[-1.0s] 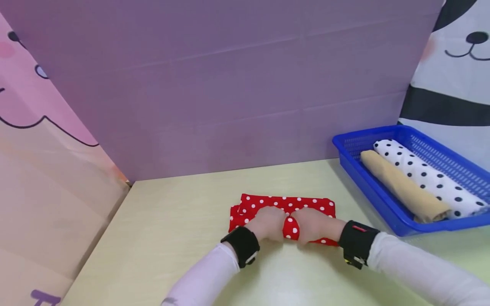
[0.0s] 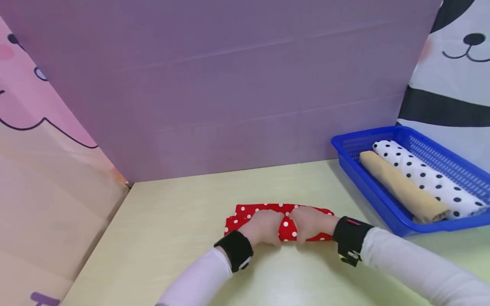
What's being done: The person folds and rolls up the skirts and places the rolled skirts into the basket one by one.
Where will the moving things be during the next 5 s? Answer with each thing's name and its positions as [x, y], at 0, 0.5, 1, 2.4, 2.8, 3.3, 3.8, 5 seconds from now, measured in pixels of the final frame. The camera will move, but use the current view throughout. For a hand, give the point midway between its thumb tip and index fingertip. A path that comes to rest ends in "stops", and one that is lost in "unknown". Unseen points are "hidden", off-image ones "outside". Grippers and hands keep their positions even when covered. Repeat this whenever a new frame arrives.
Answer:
red polka dot skirt: [283, 224] [285, 226] [284, 226] [282, 225] [284, 227] [283, 231] [277, 230] [288, 244]
left hand: [282, 236] [282, 235] [280, 232] [279, 231] [281, 231] [281, 237] [266, 232] [281, 229]
right hand: [295, 238] [295, 236] [295, 229] [292, 230] [294, 234] [290, 237] [290, 236] [279, 240]

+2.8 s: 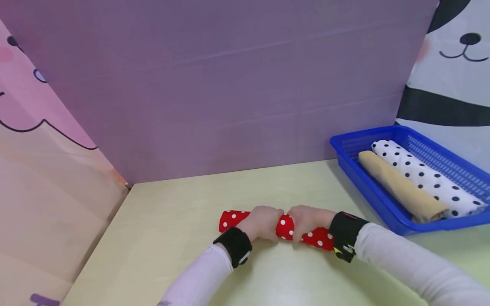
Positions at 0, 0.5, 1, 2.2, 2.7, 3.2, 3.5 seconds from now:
red polka dot skirt: [283, 228] [282, 231] [277, 231] [288, 245] [288, 249] [300, 237] [309, 213]
left hand: [280, 232] [280, 238] [266, 233] [280, 230] [282, 236] [287, 211] [277, 191]
right hand: [293, 235] [289, 238] [289, 237] [278, 241] [282, 251] [289, 233] [299, 210]

